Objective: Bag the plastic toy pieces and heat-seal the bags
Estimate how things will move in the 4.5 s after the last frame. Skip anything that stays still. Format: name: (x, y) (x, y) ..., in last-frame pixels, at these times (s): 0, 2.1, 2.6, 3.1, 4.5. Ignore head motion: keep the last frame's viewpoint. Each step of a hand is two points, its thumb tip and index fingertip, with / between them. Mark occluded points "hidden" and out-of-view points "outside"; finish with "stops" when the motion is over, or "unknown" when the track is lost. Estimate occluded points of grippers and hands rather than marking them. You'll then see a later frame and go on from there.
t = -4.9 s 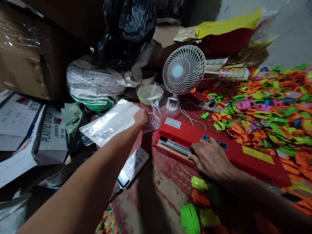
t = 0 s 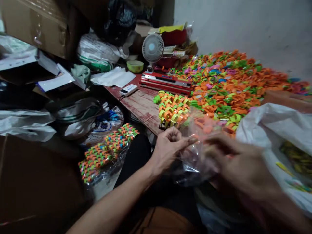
clear plastic bag: (195, 151) (229, 64) (223, 73) (188, 61) (179, 81)
left hand: (200, 139)/(178, 144) (142, 117)/(137, 124) unknown
right hand: (204, 142)/(206, 144) (268, 60)/(267, 50) (234, 57)/(247, 56) (203, 67)/(203, 62) (193, 88)/(192, 91)

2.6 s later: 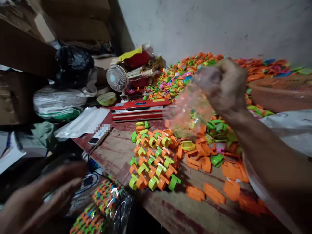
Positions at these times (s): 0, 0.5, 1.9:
clear plastic bag: (190, 107) (145, 98) (148, 116)
right hand: (195, 84)/(210, 84) (165, 99)/(163, 92) (167, 118)/(168, 121)

